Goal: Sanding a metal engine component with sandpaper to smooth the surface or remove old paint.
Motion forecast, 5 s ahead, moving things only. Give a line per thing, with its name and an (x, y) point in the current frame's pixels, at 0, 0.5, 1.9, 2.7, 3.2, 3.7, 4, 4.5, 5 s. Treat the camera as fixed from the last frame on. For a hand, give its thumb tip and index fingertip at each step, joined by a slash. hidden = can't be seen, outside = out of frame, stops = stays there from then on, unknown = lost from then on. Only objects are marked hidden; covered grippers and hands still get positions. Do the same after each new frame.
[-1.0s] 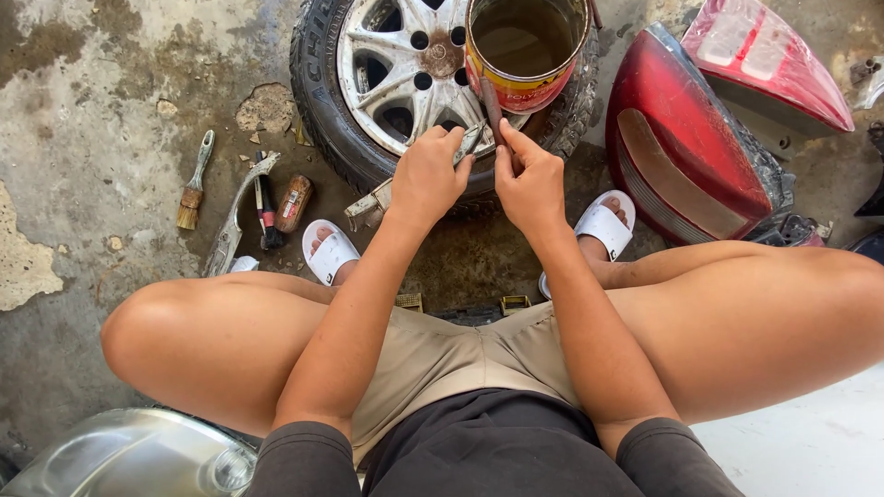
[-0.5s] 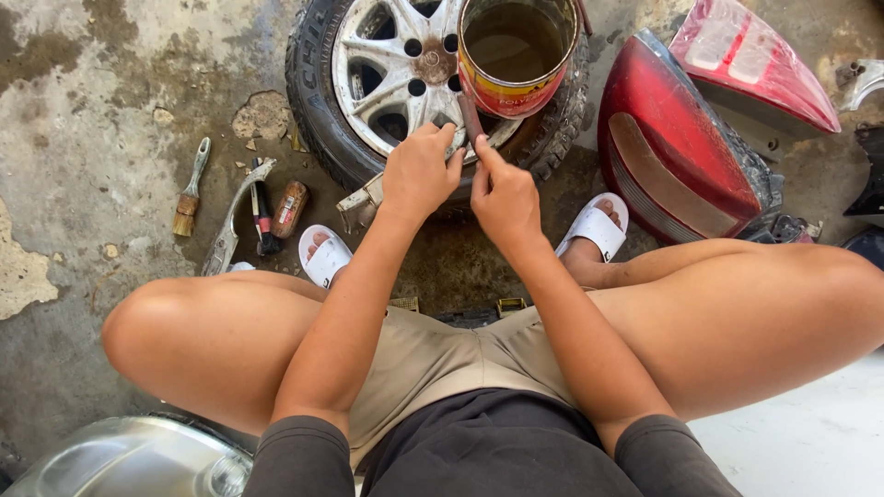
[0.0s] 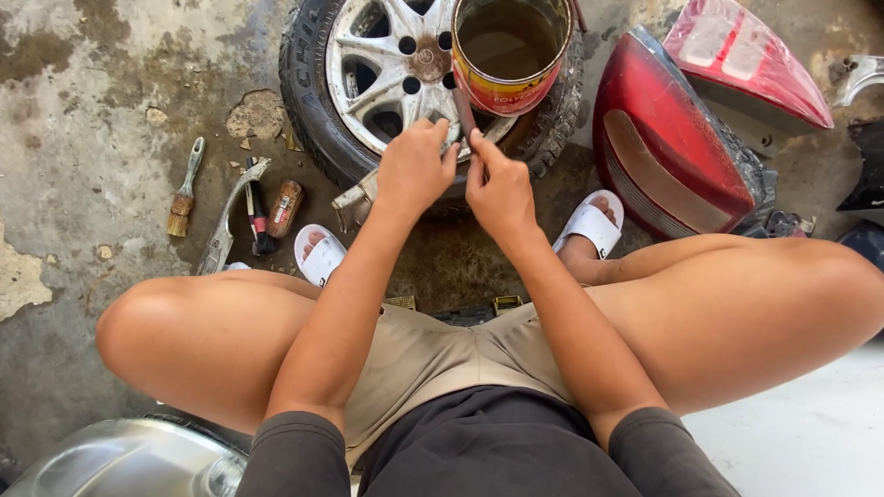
long silver metal bracket: (398, 170) (401, 173) (402, 175) (404, 174) (404, 168) (402, 168) (413, 182) (409, 177) (404, 173)
reddish-brown sandpaper stick: (466, 117) (469, 112) (481, 112) (477, 115) (475, 110) (477, 107) (489, 117) (486, 114) (473, 118)
left hand: (452, 150)/(443, 135) (457, 159)/(449, 146) (457, 159)/(450, 146) (462, 160)/(454, 149) (462, 156)/(455, 142) (458, 157)/(451, 141) (465, 167)/(461, 152) (462, 158)/(454, 140) (460, 150)/(452, 128)
right hand: (479, 157)/(472, 130) (483, 152)/(477, 127) (496, 148)/(492, 123) (486, 157)/(480, 130) (487, 155)/(481, 128) (487, 149)/(481, 123) (502, 143)/(500, 122) (499, 149)/(496, 128) (486, 162)/(480, 135)

